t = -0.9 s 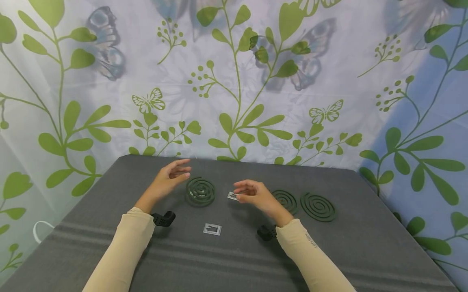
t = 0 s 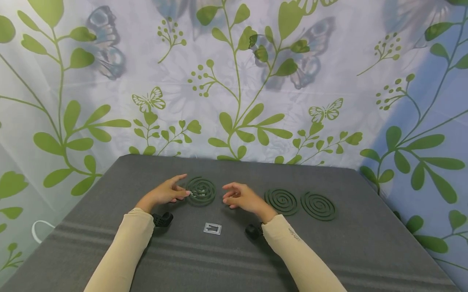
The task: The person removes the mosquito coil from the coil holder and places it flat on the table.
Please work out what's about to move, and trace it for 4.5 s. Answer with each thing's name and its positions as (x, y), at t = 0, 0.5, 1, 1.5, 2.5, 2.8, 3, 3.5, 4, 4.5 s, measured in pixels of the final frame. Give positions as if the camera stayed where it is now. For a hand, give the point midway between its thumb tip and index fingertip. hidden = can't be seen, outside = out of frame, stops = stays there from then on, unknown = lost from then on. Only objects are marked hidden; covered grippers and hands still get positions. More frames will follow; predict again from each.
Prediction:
dark green spiral mosquito coil: (200, 191) (200, 191) (201, 191) (200, 189) (200, 183) (202, 181) (203, 181) (207, 181) (215, 184) (226, 185)
left hand: (190, 184) (191, 189) (192, 191) (191, 189) (191, 184) (192, 182) (194, 181) (197, 180) (205, 182) (216, 183)
right hand: (226, 195) (220, 192) (216, 190) (215, 189) (216, 185) (218, 183) (219, 182) (223, 182) (231, 184) (242, 184)

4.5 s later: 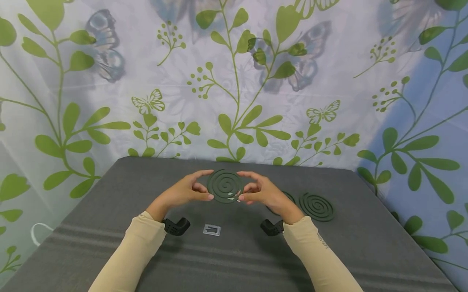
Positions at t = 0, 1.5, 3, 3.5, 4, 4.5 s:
dark green spiral mosquito coil: (225, 186) (259, 200) (284, 222) (287, 230) (288, 235) (288, 237)
left hand: (215, 184) (250, 198) (276, 219) (278, 228) (278, 233) (278, 234)
right hand: (241, 185) (275, 200) (299, 220) (302, 224) (303, 230) (304, 230)

